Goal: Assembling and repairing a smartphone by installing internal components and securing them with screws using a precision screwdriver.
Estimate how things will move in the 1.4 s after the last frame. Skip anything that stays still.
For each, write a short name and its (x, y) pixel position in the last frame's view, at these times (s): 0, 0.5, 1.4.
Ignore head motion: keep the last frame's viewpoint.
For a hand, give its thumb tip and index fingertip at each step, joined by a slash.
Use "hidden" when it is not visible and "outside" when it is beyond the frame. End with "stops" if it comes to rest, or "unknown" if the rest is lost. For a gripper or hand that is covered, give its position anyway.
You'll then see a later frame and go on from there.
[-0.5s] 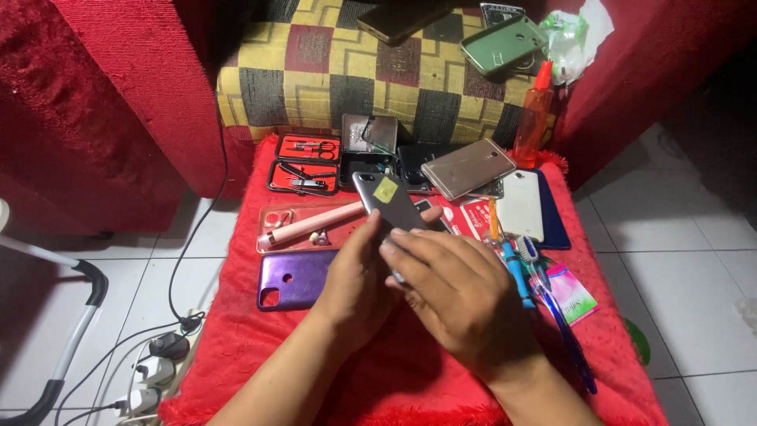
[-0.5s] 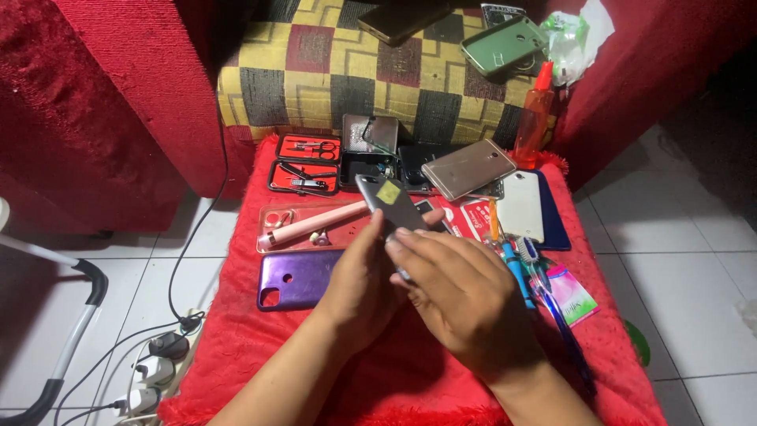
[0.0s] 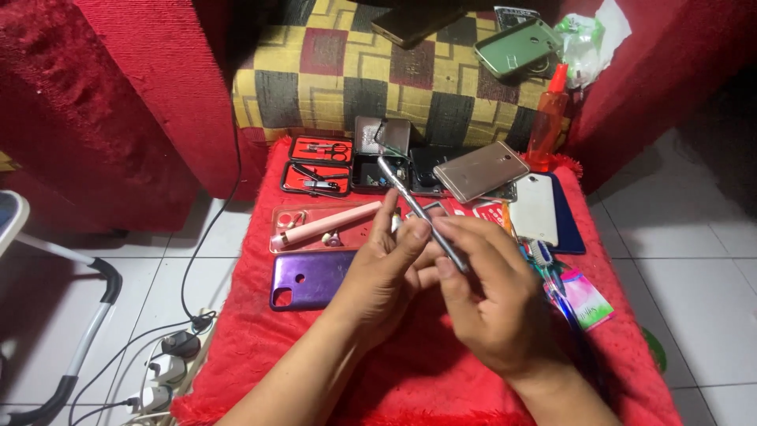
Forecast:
gray smartphone with yellow sticker: (422, 215) (419, 224) (423, 248)
left hand: (420, 234)/(399, 190) (413, 229)/(387, 184) (420, 236)/(413, 213)
right hand: (441, 265)/(435, 223) (440, 272)/(438, 223) (444, 261)/(446, 237)

